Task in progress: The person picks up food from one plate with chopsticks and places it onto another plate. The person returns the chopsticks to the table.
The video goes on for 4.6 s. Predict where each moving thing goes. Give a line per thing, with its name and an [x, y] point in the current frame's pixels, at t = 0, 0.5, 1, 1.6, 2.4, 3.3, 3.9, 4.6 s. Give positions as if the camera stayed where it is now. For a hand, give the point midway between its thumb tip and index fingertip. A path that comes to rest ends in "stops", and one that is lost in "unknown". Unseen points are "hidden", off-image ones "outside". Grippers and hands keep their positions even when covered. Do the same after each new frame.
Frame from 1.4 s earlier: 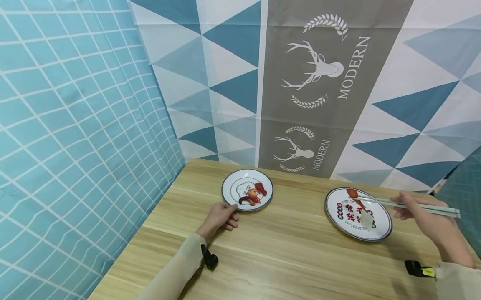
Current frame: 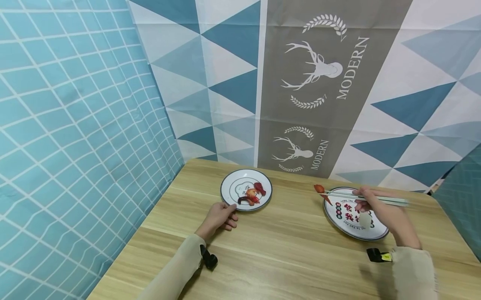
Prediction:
pale green chopsticks: [365, 197] [353, 197] [346, 196] [335, 195] [319, 193] [306, 189] [301, 187] [297, 186]
reddish-brown chicken wing: [322, 192] [313, 191] [306, 191] [298, 191] [285, 191] [278, 187] [272, 185] [270, 183]
right hand: [358, 191] [346, 191] [338, 190] [328, 189] [310, 190] [298, 186] [292, 185] [289, 185]

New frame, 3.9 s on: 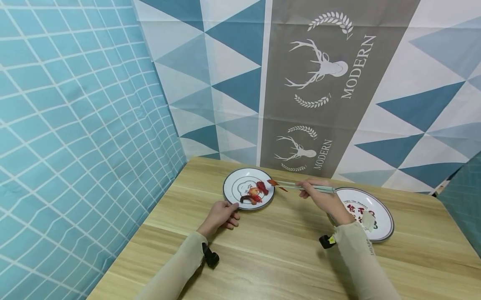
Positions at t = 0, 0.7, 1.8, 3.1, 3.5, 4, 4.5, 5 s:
pale green chopsticks: [304, 187] [300, 186] [291, 187] [287, 186] [295, 187] [311, 187] [347, 192] [375, 199]
reddish-brown chicken wing: [275, 184] [272, 183] [266, 180] [259, 182] stops
right hand: [295, 185] [292, 185] [282, 186] [281, 185] [289, 185] [305, 185] [342, 186] [370, 193]

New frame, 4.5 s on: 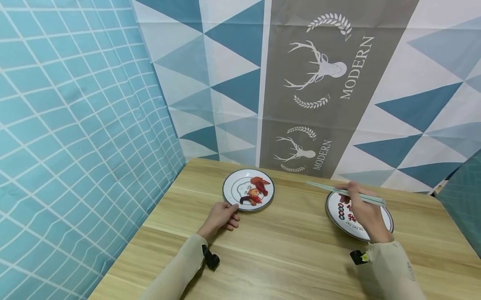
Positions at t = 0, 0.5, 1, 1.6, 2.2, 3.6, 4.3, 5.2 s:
pale green chopsticks: [346, 193] [375, 199] [392, 209] [408, 223] [415, 229] [399, 217] [383, 202] [384, 207]
right hand: [341, 186] [370, 193] [388, 201] [406, 218] [413, 222] [393, 209] [374, 199] [377, 200]

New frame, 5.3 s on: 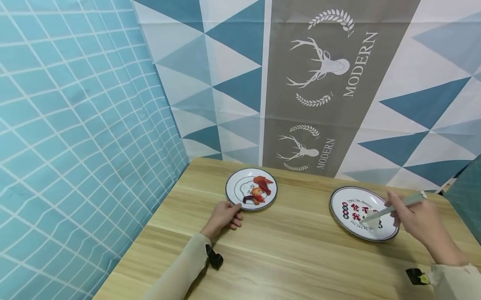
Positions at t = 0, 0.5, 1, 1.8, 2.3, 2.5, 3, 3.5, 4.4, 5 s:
pale green chopsticks: [392, 208] [425, 219] [430, 236] [411, 240] [416, 240] [415, 245] [409, 244] [408, 239] [408, 228] [418, 217]
whitish dumpling: [373, 219] [373, 219] [373, 219] [370, 217] [369, 216] [370, 216] [370, 215] [370, 213] stops
right hand: [388, 202] [426, 211] [443, 232] [406, 233] [406, 234] [405, 241] [400, 242] [399, 239] [400, 222] [410, 209]

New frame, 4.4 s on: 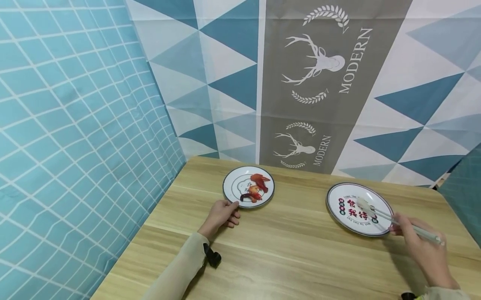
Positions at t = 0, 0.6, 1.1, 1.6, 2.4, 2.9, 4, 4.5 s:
pale green chopsticks: [403, 223] [413, 212] [417, 207] [410, 203] [407, 199] [396, 194] [366, 189] [354, 188]
whitish dumpling: [365, 206] [364, 207] [365, 214] [359, 206] [353, 205] [345, 201] [325, 199] [316, 197]
right hand: [396, 218] [405, 204] [406, 202] [402, 196] [399, 194] [386, 189] [359, 185] [348, 183]

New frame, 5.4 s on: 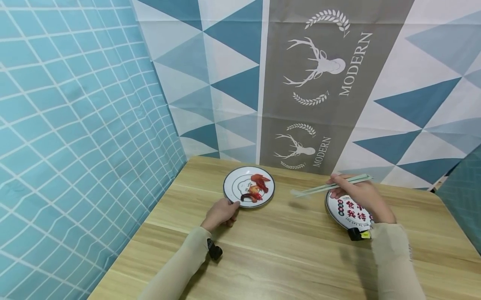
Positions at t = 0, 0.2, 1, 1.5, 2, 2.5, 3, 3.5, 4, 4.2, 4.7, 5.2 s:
pale green chopsticks: [334, 186] [331, 185] [316, 184] [309, 182] [300, 181] [297, 182] [290, 182] [287, 184] [282, 184] [280, 184] [275, 186] [272, 187]
whitish dumpling: [298, 194] [296, 194] [284, 190] [274, 186] [269, 186] [266, 186] [261, 187] [258, 189] [255, 189] [254, 189] [251, 190] [248, 189]
right hand: [328, 182] [324, 181] [311, 180] [303, 180] [294, 179] [290, 179] [284, 180] [280, 181] [276, 183] [273, 183] [268, 188] [263, 188]

